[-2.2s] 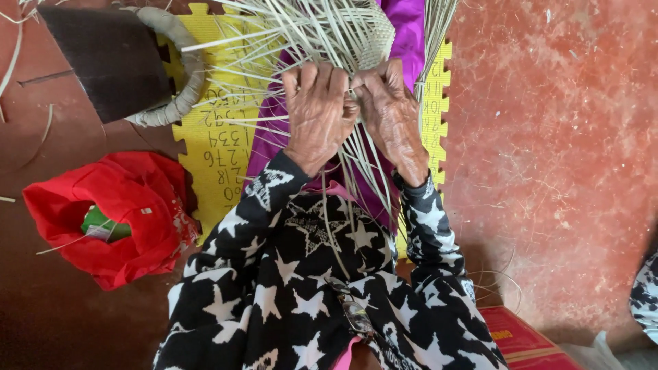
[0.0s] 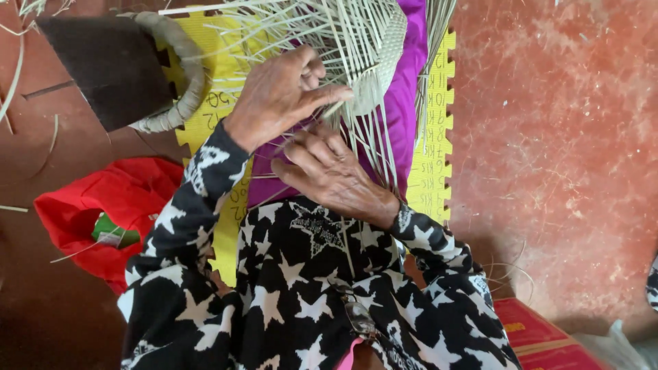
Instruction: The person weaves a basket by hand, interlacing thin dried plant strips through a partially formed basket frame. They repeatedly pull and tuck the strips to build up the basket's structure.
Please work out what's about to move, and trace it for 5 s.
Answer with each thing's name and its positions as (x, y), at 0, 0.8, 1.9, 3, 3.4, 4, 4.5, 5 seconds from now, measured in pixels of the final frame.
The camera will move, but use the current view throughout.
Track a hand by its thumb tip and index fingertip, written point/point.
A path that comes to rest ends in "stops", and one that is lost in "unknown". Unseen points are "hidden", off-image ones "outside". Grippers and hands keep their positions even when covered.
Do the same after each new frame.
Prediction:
partially woven straw basket: (355, 57) (358, 61) (378, 64) (363, 51) (366, 61) (367, 68) stops
left hand: (349, 92)/(324, 78) (341, 98)/(344, 104) (353, 93)/(350, 104) (340, 108)/(346, 103) (347, 103)/(347, 106) (351, 110)/(354, 110) (342, 114)/(344, 115) (352, 110)/(349, 112)
right hand: (286, 154)/(278, 151) (386, 111)/(393, 147) (394, 141)/(373, 116) (346, 93)/(346, 86) (370, 123)/(368, 122) (351, 120)/(354, 123) (351, 119)/(354, 115) (356, 115)/(360, 117)

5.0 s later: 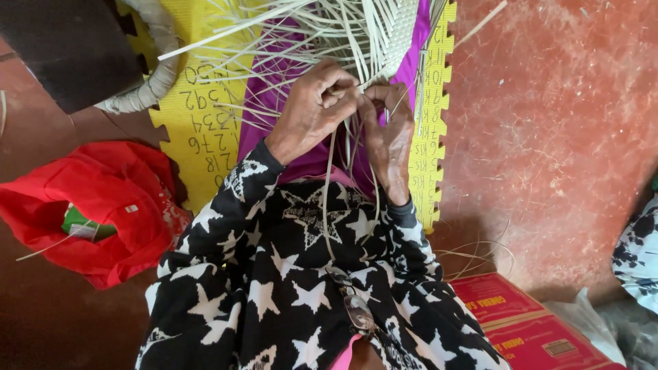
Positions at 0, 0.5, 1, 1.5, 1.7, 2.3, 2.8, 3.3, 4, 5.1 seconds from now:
partially woven straw basket: (370, 43) (369, 42) (364, 35) (367, 32) (364, 31) (367, 41) (367, 38) (366, 42) (365, 31) (369, 41)
left hand: (354, 93)/(350, 95) (345, 82)/(347, 89) (346, 92)/(342, 98) (350, 97)/(349, 97) (353, 103)/(350, 102) (354, 95)/(351, 98) (350, 88)/(342, 92) (349, 91)/(343, 96) (349, 92)/(350, 90) (359, 96)/(353, 98)
right hand: (358, 99)/(362, 101) (349, 107)/(353, 104) (383, 79)/(381, 70) (353, 85)/(351, 79) (357, 76)/(365, 65) (361, 108)/(359, 108) (370, 143)/(359, 116) (374, 92)/(372, 86) (360, 95)/(370, 69) (358, 122)/(362, 121)

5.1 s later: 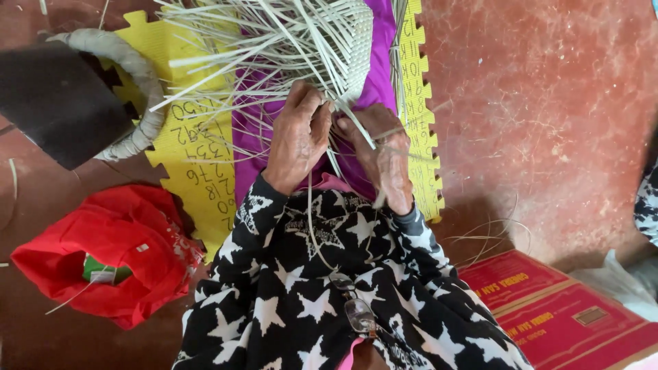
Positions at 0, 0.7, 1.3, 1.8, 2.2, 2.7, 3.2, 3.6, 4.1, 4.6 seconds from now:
right hand: (334, 128)/(338, 125) (338, 114)/(336, 102) (333, 118)/(336, 105) (353, 118)/(350, 116) (349, 116)/(351, 112) (348, 110)/(346, 100) (337, 105)/(331, 95) (357, 99)/(357, 97) (368, 120)/(339, 107) (380, 139)/(374, 133)

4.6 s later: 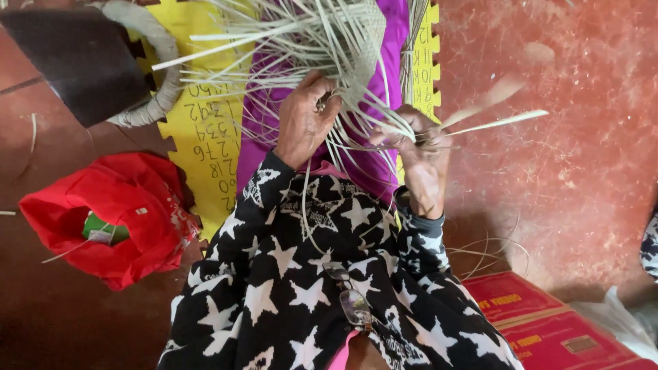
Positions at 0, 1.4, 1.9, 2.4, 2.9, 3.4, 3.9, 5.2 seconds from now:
left hand: (341, 92)/(336, 94) (337, 100)/(338, 97) (333, 89)/(330, 98) (336, 94)/(332, 102) (337, 98)/(336, 103) (341, 99)/(337, 93) (324, 108)/(334, 89) (343, 85)/(341, 88)
right hand: (379, 129)/(374, 123) (345, 98)/(347, 76) (361, 107)/(352, 110) (372, 111)/(373, 109) (342, 104)/(341, 94) (361, 99)/(365, 83) (351, 91)/(350, 76) (430, 145)/(520, 103)

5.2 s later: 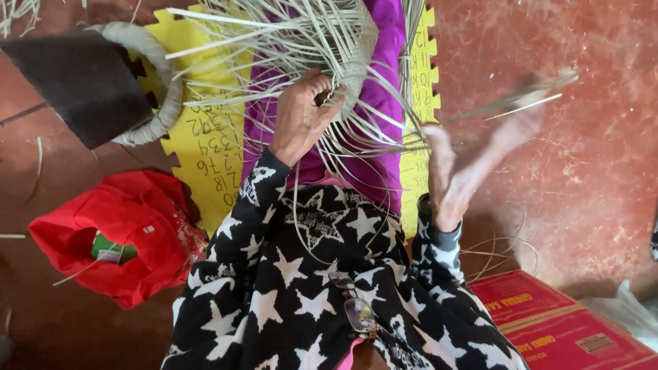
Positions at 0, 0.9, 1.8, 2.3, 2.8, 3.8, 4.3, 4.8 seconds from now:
partially woven straw basket: (333, 51) (334, 51) (322, 66) (333, 69) (338, 69) (329, 30) outside (337, 32)
right hand: (427, 152)/(515, 107) (338, 142)/(363, 110) (352, 145)/(353, 146) (340, 164)/(346, 146) (337, 161)/(342, 146) (380, 131)/(394, 82) (343, 107)/(325, 87) (348, 133)/(358, 105)

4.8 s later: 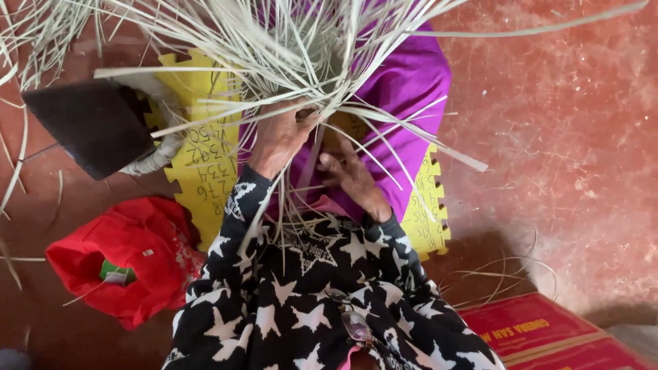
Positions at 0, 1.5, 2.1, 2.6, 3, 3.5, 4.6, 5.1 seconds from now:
partially woven straw basket: (306, 62) (303, 60) (301, 52) (297, 62) (292, 64) (288, 68) (300, 80) (309, 92)
left hand: (318, 119)/(317, 114) (316, 95)/(304, 86) (312, 84)/(301, 85) (309, 76)/(286, 52) (310, 75)/(298, 80) (285, 87)/(277, 91) (287, 128)/(295, 123) (298, 131)/(302, 137)
right hand: (318, 154)/(333, 128) (422, 60)/(410, 20) (321, 91)/(313, 72) (320, 84)/(320, 80) (317, 73)/(314, 59) (308, 88)/(303, 80) (329, 135)/(313, 151) (320, 151)/(324, 152)

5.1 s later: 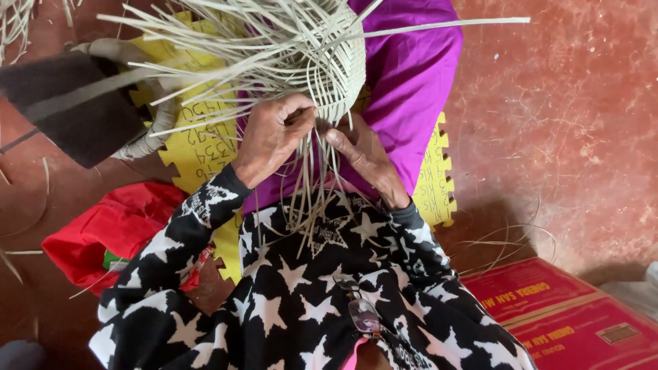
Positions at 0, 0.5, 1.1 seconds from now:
right hand: (336, 131)/(335, 130) (368, 153)/(360, 146) (363, 134)/(354, 117)

